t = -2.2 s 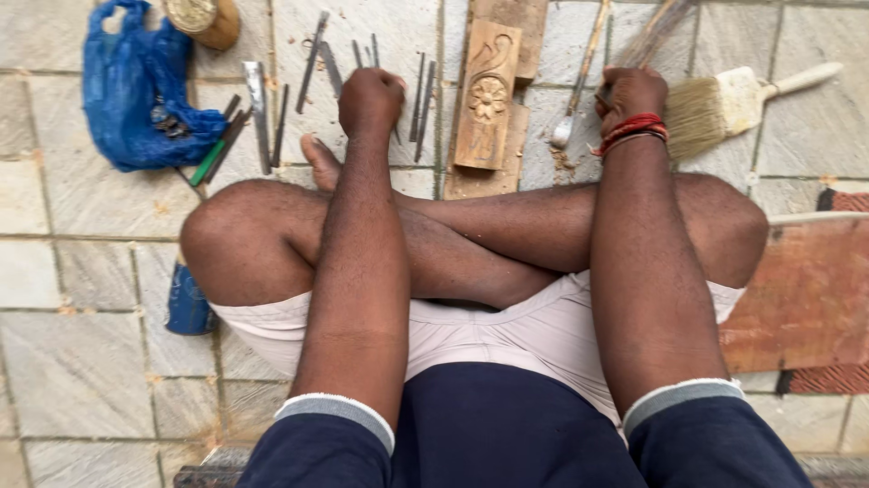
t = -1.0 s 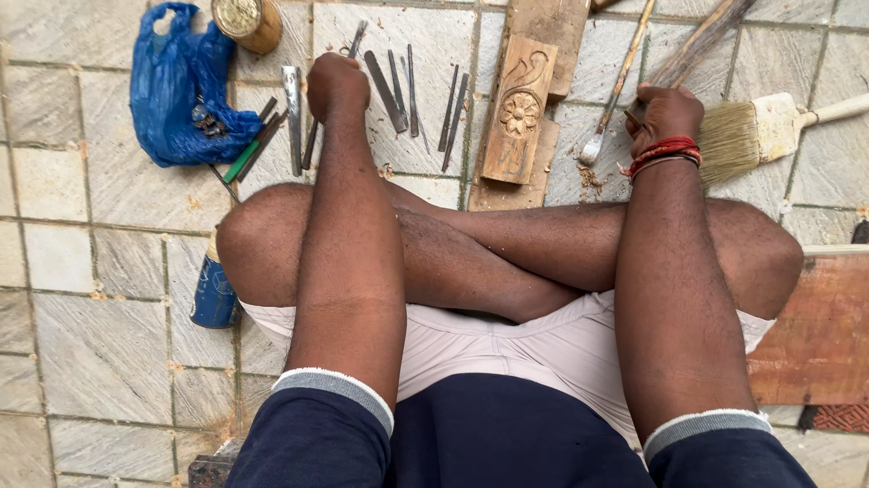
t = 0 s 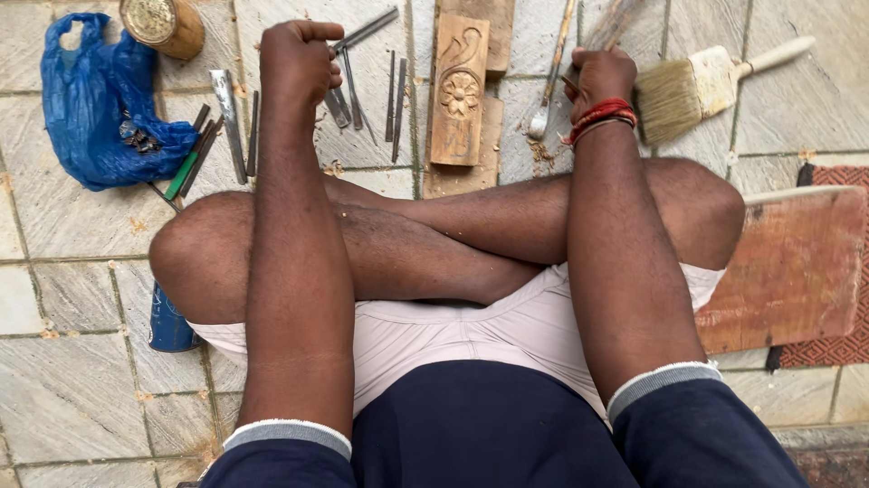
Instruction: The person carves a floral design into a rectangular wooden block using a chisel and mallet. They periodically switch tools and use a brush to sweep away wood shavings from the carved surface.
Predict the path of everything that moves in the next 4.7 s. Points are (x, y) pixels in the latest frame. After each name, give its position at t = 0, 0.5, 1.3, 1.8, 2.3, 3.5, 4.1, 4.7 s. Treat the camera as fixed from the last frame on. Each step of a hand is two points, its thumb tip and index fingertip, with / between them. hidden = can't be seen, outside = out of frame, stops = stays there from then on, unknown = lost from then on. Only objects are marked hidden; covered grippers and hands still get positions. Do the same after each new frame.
wide white-handled paintbrush: (711, 80) (711, 80) (711, 80) (711, 80) (730, 83) (549, 61) (544, 75) outside
long wooden stick mallet: (614, 22) (614, 22) (635, 16) outside outside stops
long dark steel carving chisel: (353, 37) (379, 30) (377, 54) (381, 73) (360, 58) (360, 96) stops
left hand: (320, 54)/(333, 40) (375, 53)/(366, 45) (391, 94)/(378, 74) (407, 90)/(401, 81) (362, 89)/(362, 83) (494, 180)/(430, 125) (480, 166)/(423, 122) (486, 155)/(414, 98)
right hand: (578, 52)/(583, 49) (585, 55)/(590, 52) (573, 67)/(566, 70) (594, 43)/(585, 55) (668, 66)/(676, 72) (525, 90)/(543, 41) (506, 93)/(508, 65) (683, 27)/(701, 23)

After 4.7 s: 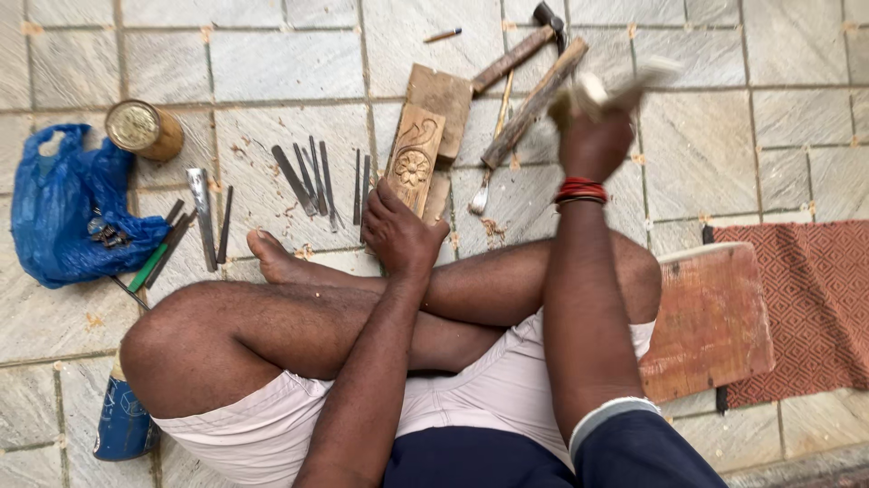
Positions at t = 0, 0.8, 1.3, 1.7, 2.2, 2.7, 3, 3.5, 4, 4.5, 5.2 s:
carved wooden block on backing board: (417, 156) (394, 126) (457, 205) (415, 159) (417, 158) (358, 134) (327, 116) (293, 112) (315, 120) (369, 137) (451, 260)
wide white-handled paintbrush: (600, 92) (595, 166) stops
very thin steel chisel: (357, 186) (357, 186) (357, 186) (357, 186) (357, 186) (357, 186) (357, 186) hidden hidden hidden (521, 364)
left hand: (444, 221)/(377, 177) (450, 197)/(363, 176) (353, 183)/(394, 157) (316, 192)/(347, 152) (305, 185)/(360, 141) (265, 187)/(297, 138) (222, 190)/(269, 122) (186, 190)/(228, 125) (208, 187)/(263, 127) (255, 186)/(311, 137) (342, 268)/(396, 227)
right hand: (587, 112)/(599, 109) (432, 171)/(447, 140) (525, 172)/(493, 149) (565, 94)/(529, 103) (546, 106)/(528, 107) (508, 152)/(505, 147) (414, 176)/(396, 164) (358, 198)/(364, 198) (377, 181)/(389, 179) (380, 176)/(380, 165) (558, 386)/(548, 341)

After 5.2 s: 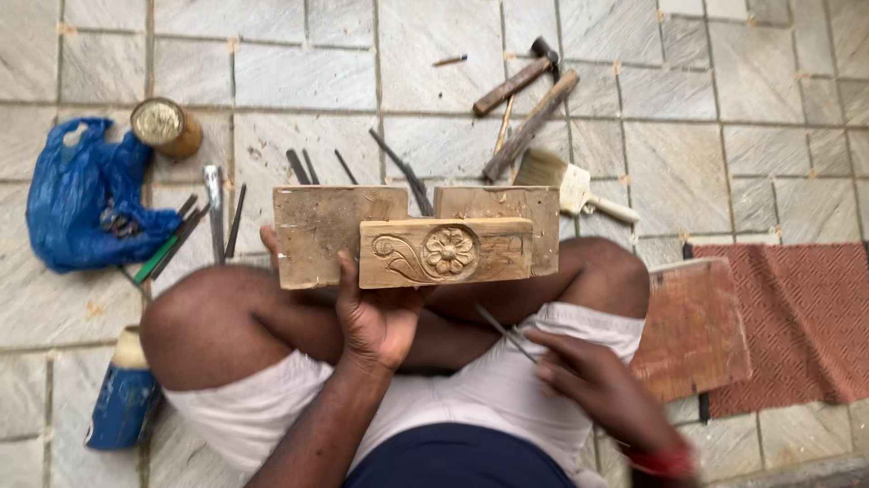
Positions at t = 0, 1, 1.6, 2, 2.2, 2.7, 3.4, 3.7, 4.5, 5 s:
carved wooden block on backing board: (440, 249) (438, 302) (440, 291) (441, 296) (442, 293) (444, 298) (444, 294) (440, 286) (259, 87) (247, 96)
very thin steel chisel: (511, 336) (489, 306) (496, 370) (539, 306) (541, 300) (522, 283) (513, 301) (502, 363) hidden hidden
narrow dark steel chisel: (391, 153) (391, 153) (391, 153) (391, 153) (391, 153) (391, 153) (391, 153) (391, 153) (391, 153) (328, 154)
left hand: (338, 257)/(386, 224) (361, 331)/(394, 292) (365, 323)/(401, 292) (367, 325)/(396, 289) (367, 326)/(398, 289) (372, 325)/(397, 290) (370, 325)/(401, 289) (367, 320)/(401, 288) (165, 161)/(216, 112) (149, 155)/(197, 114)
right hand: (545, 372)/(533, 331) (495, 321)/(489, 312) (477, 323)/(476, 319) (504, 303)/(514, 298) (499, 301)/(508, 297) (502, 292)/(511, 284) (491, 320)/(497, 319) (484, 318)/(489, 319) (433, 178)/(443, 167) (349, 182)/(363, 170)

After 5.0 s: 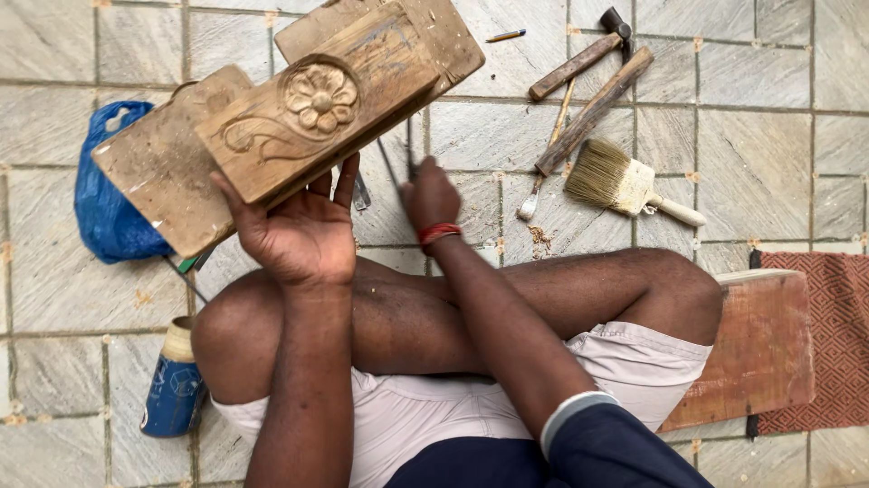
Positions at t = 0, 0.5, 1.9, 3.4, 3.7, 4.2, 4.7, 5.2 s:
carved wooden block on backing board: (312, 103) (326, 120) (449, 199) (447, 209) stops
very thin steel chisel: hidden hidden (543, 167) (553, 149) (554, 152) (559, 155) (558, 157) (553, 162)
narrow dark steel chisel: (390, 165) hidden (318, 141) stops
short slim steel chisel: (380, 252) (380, 252) (380, 252) (380, 252) (380, 252) (288, 138) stops
left hand: (215, 186)/(262, 129) (239, 181)/(274, 140) (416, 240)/(396, 186) (253, 177)/(218, 172) (257, 183)/(218, 173) (274, 151)/(263, 153) (304, 171)/(292, 173) (282, 175)/(259, 168)
right hand: (403, 185)/(419, 173) (443, 149)/(428, 143) (516, 176)/(525, 174) (553, 165)/(559, 161) (554, 170)/(557, 167) (550, 175)/(558, 172) (558, 174)/(556, 171) (565, 175)/(558, 169)

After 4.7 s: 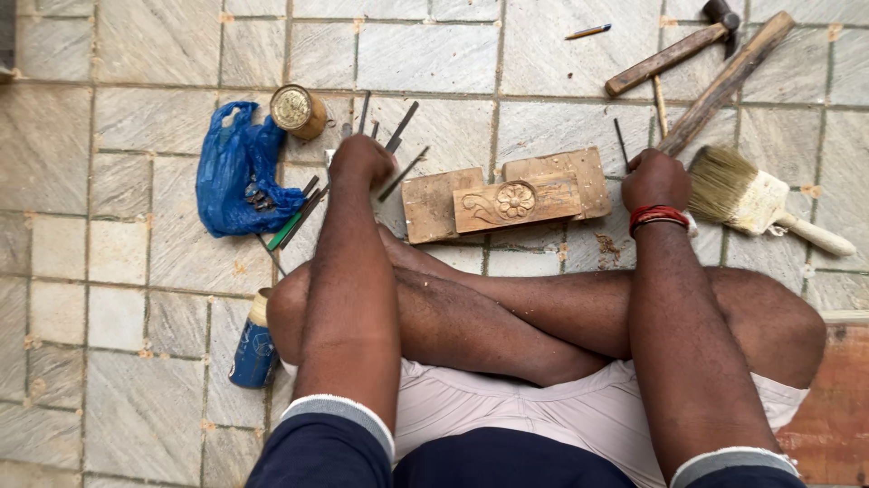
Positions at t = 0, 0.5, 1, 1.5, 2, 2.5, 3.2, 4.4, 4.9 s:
long wooden stick mallet: (724, 87) (724, 87) (713, 85) (683, 110) (706, 98) (704, 81) (509, 138) (598, 136) (536, 124)
long dark steel carving chisel: hidden hidden (406, 104) (476, 145) (489, 152) (501, 156) (508, 171) (515, 168) (520, 175)
left hand: (387, 155)/(377, 157) (369, 159)/(352, 152) (414, 127)/(399, 119) (493, 156)/(488, 147) (501, 160)/(492, 153) (510, 168)/(502, 158) (514, 175)/(512, 166) (517, 177)/(515, 171) (517, 181)/(516, 175)
right hand: (634, 173)/(632, 170) (643, 175)/(635, 169) (661, 147)/(668, 137) (761, 219)/(781, 192) (650, 129)/(720, 109) (681, 105)/(706, 73) (534, 224)/(549, 177) (572, 248)/(625, 206) (536, 235)/(562, 193)

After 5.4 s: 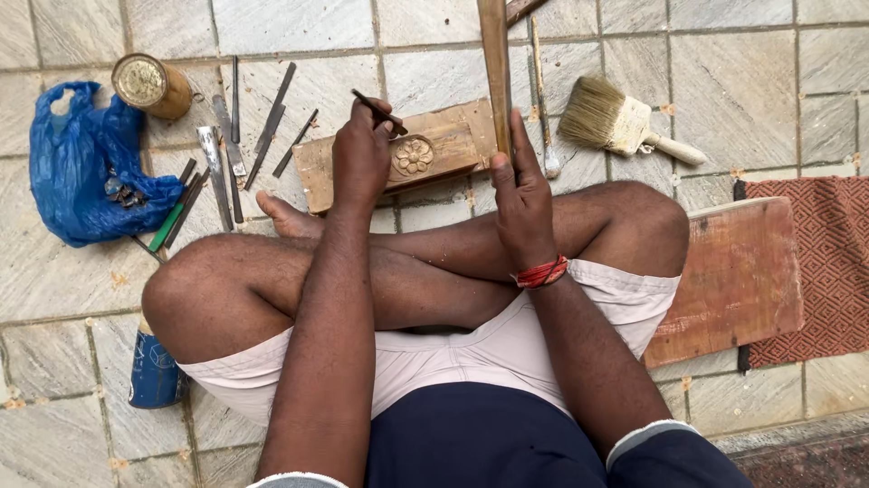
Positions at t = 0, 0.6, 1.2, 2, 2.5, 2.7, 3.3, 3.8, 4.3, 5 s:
long wooden stick mallet: (496, 68) (459, 85) (403, 78) (445, 73) (489, 82) (489, 91) (449, 91) (478, 80) (413, 86) (507, 83)
long dark steel carving chisel: (379, 111) (397, 120) (408, 128) (409, 136) (388, 117) (400, 120) (412, 126) (397, 117) (414, 125) (405, 106)
left hand: (389, 121)/(388, 106) (397, 127)/(399, 119) (396, 134)/(404, 120) (403, 141)/(404, 133) (403, 126)/(396, 120) (410, 128)/(402, 121) (408, 132)/(408, 126) (405, 129)/(400, 120) (411, 134)/(410, 125) (407, 123)/(400, 114)
right hand: (495, 157)/(517, 111) (471, 177)/(494, 124) (435, 181)/(445, 131) (453, 170)/(469, 118) (485, 169)/(519, 116) (483, 186)/(527, 128) (449, 179)/(469, 128) (479, 160)/(502, 111) (446, 179)/(461, 130) (497, 154)/(523, 108)

